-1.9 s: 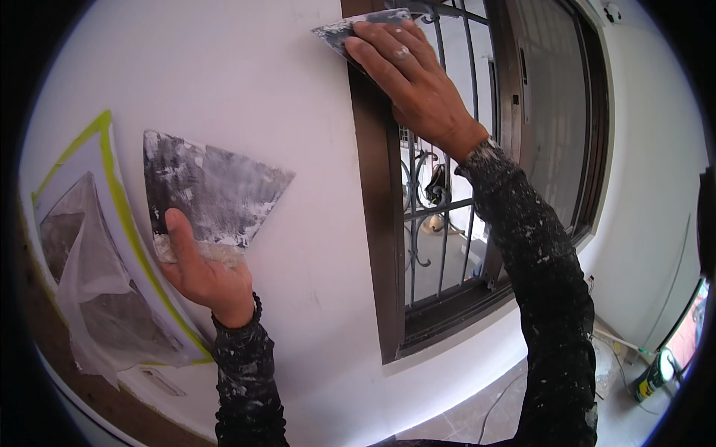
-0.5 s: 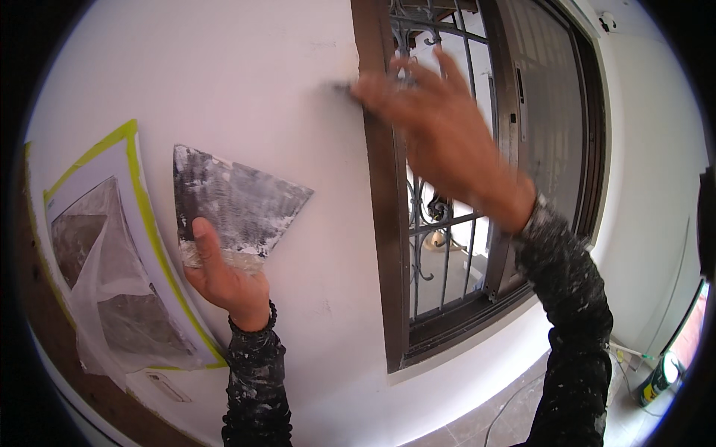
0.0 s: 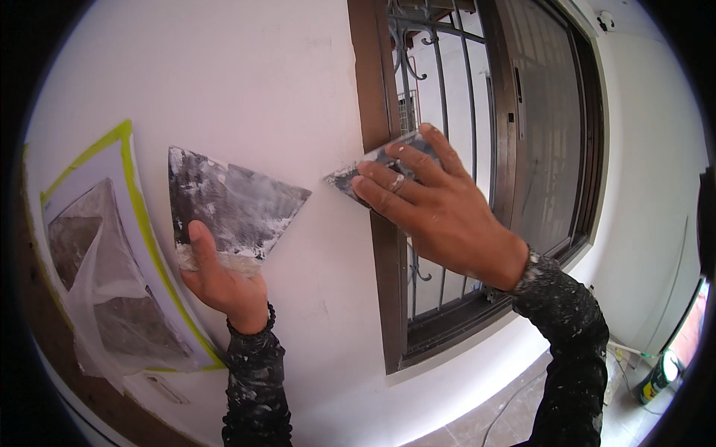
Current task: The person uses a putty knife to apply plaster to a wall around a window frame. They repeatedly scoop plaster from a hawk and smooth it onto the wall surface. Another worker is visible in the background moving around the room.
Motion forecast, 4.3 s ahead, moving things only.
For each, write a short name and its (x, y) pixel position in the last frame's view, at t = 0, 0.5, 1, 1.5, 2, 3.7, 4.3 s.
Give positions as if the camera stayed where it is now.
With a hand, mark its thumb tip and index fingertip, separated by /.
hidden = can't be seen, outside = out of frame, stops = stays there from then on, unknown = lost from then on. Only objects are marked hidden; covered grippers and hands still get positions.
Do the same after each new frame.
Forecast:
wide plaster-stained dark scraper blade: (229, 209) (226, 206) (225, 209) (220, 205) (224, 207) (254, 280) (257, 297)
blue-grey steel putty knife: (378, 168) (378, 138) (424, 37) (412, 119) (459, 63) (370, 11) (356, 18)
left hand: (197, 231)/(187, 208) (198, 228)/(189, 201) (200, 236)/(187, 213) (203, 236)/(163, 220) (199, 234)/(174, 209) (224, 305)/(234, 290) (226, 316)/(223, 292)
right hand: (417, 195)/(354, 175) (393, 184)/(347, 157) (425, 57)/(419, 50) (420, 173)/(415, 144) (472, 108)/(452, 99) (426, 35)/(386, 7) (404, 43)/(375, 16)

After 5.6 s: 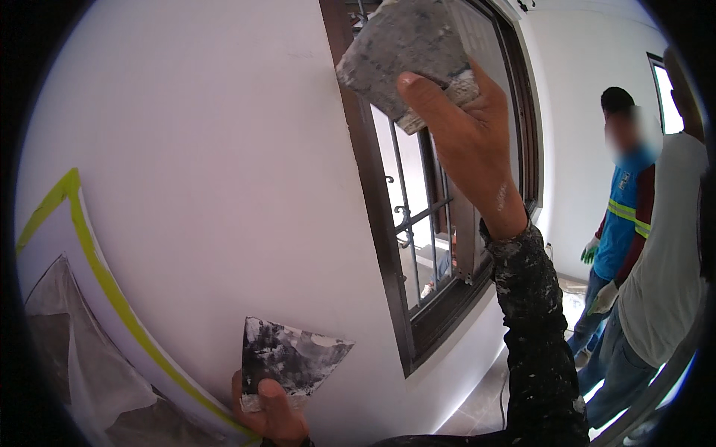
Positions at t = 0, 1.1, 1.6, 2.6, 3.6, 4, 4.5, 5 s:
wide plaster-stained dark scraper blade: (289, 358) (268, 372) (328, 412) (504, 249) (545, 237) (567, 223) (569, 209) (573, 189)
blue-grey steel putty knife: (405, 58) (445, 285) (504, 271) (611, 198) (603, 205) (599, 205) (592, 195) (588, 195)
left hand: (276, 376)/(257, 359) (240, 379)/(224, 349) (304, 413)/(296, 394) (496, 238)/(490, 248) (542, 238)/(541, 230) (565, 214)/(565, 221) (565, 203)/(567, 207) (569, 184)/(566, 189)
right hand: (408, 94)/(402, 81) (447, 308)/(446, 296) (499, 287)/(502, 275) (609, 207)/(607, 205) (605, 212)/(604, 203) (602, 211)/(599, 203) (595, 202)/(592, 194) (593, 198)/(590, 197)

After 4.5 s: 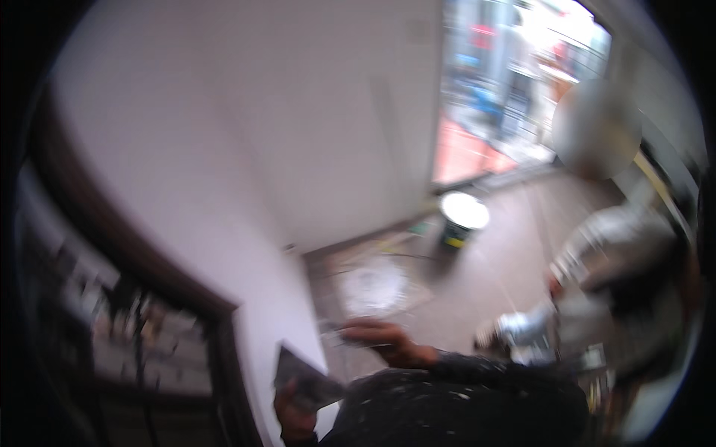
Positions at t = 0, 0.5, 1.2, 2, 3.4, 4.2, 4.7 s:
wide plaster-stained dark scraper blade: (304, 378) (290, 370) (251, 368) (314, 375) outside outside outside
blue-grey steel putty knife: (341, 329) (326, 275) (255, 304) (267, 341) hidden hidden hidden
left hand: (289, 383)/(297, 367) (273, 377)/(270, 359) (250, 379)/(240, 369) (327, 380)/(315, 387) outside outside outside
right hand: (360, 345)/(343, 334) (343, 283)/(334, 276) (266, 301)/(261, 304) (273, 331)/(264, 342) unknown

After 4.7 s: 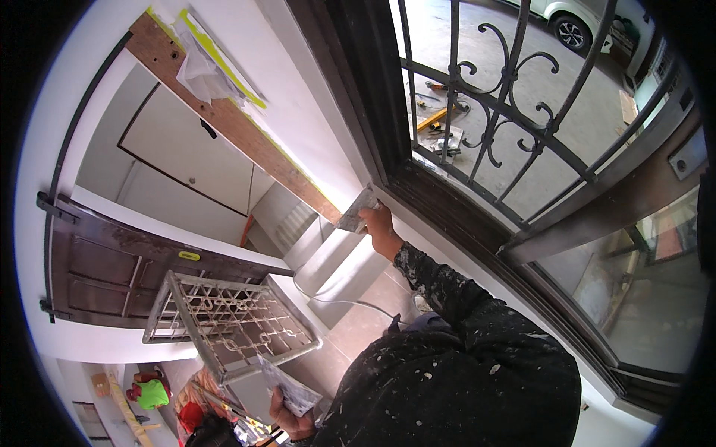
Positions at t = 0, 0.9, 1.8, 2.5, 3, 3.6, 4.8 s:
wide plaster-stained dark scraper blade: (289, 389) (290, 379) (331, 334) (375, 397) (392, 376) (395, 365) (345, 370)
blue-grey steel putty knife: (358, 210) (350, 202) (295, 135) (383, 233) (366, 205) (282, 107) (246, 147)
left hand: (277, 391)/(275, 374) (277, 380)/(284, 372) (314, 342)/(313, 317) (361, 400)/(359, 381) (380, 383)/(376, 363) (385, 372)/(375, 351) (335, 380)/(333, 367)
right hand: (360, 213)/(360, 199) (353, 201)/(354, 187) (314, 148)/(307, 120) (403, 236)/(394, 210) (385, 200)/(370, 183) (291, 89)/(294, 63) (249, 142)/(249, 96)

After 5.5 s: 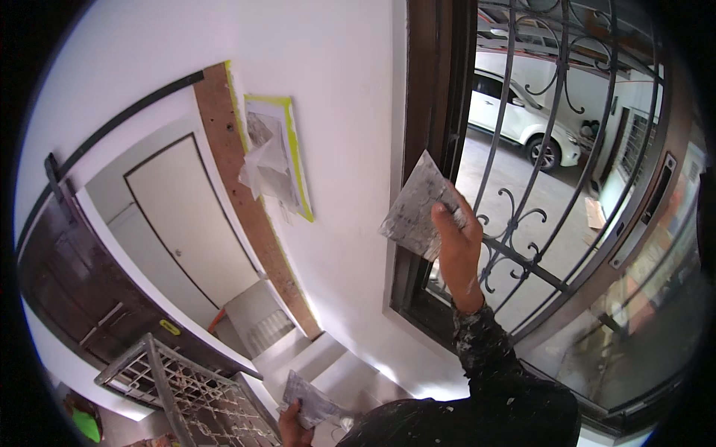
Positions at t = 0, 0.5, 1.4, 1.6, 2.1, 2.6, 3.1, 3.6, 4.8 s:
wide plaster-stained dark scraper blade: (313, 402) (328, 374) (297, 385) (294, 384) (299, 378) (297, 350) (260, 376) (259, 328) (335, 239)
blue-grey steel putty knife: (421, 209) (420, 188) (417, 150) (411, 116) (414, 205) (315, 344) (360, 370) (386, 379) (372, 370)
left hand: (300, 404)/(297, 393) (317, 374)/(317, 361) (288, 385)/(290, 368) (286, 383)/(289, 371) (287, 380)/(291, 369) (290, 358)/(303, 345) (246, 370)/(256, 362) (242, 318)/(256, 312) (318, 231)/(343, 226)
right hand: (438, 207)/(440, 182) (432, 191)/(434, 167) (422, 153)/(433, 136) (411, 110)/(425, 96) (420, 210)/(429, 190) (332, 373)/(295, 363) (374, 384)/(362, 372) (399, 388)/(395, 383) (371, 375)/(373, 369)

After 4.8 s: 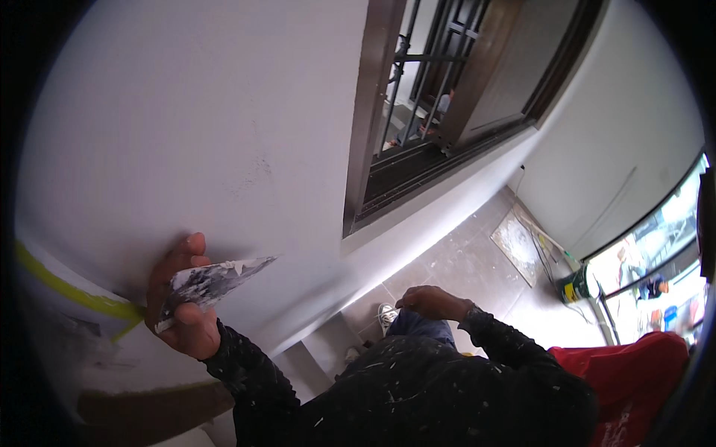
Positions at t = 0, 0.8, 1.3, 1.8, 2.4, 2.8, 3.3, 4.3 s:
wide plaster-stained dark scraper blade: (213, 285) (301, 257) (159, 214) (179, 192) (212, 159) (137, 208) (109, 250) (114, 250)
blue-grey steel putty knife: (401, 304) (380, 227) (361, 262) (392, 225) (420, 213) (388, 263) (341, 220) (348, 122)
left hand: (183, 322)/(185, 253) (284, 255)/(277, 230) (115, 260)/(88, 222) unknown
right hand: (409, 306)/(399, 303) (397, 264)/(377, 251) (381, 276)/(371, 248) (409, 249)/(389, 227) (437, 225)/(422, 206) (413, 277)/(393, 252) (344, 260)/(339, 226) (357, 174)/(343, 118)

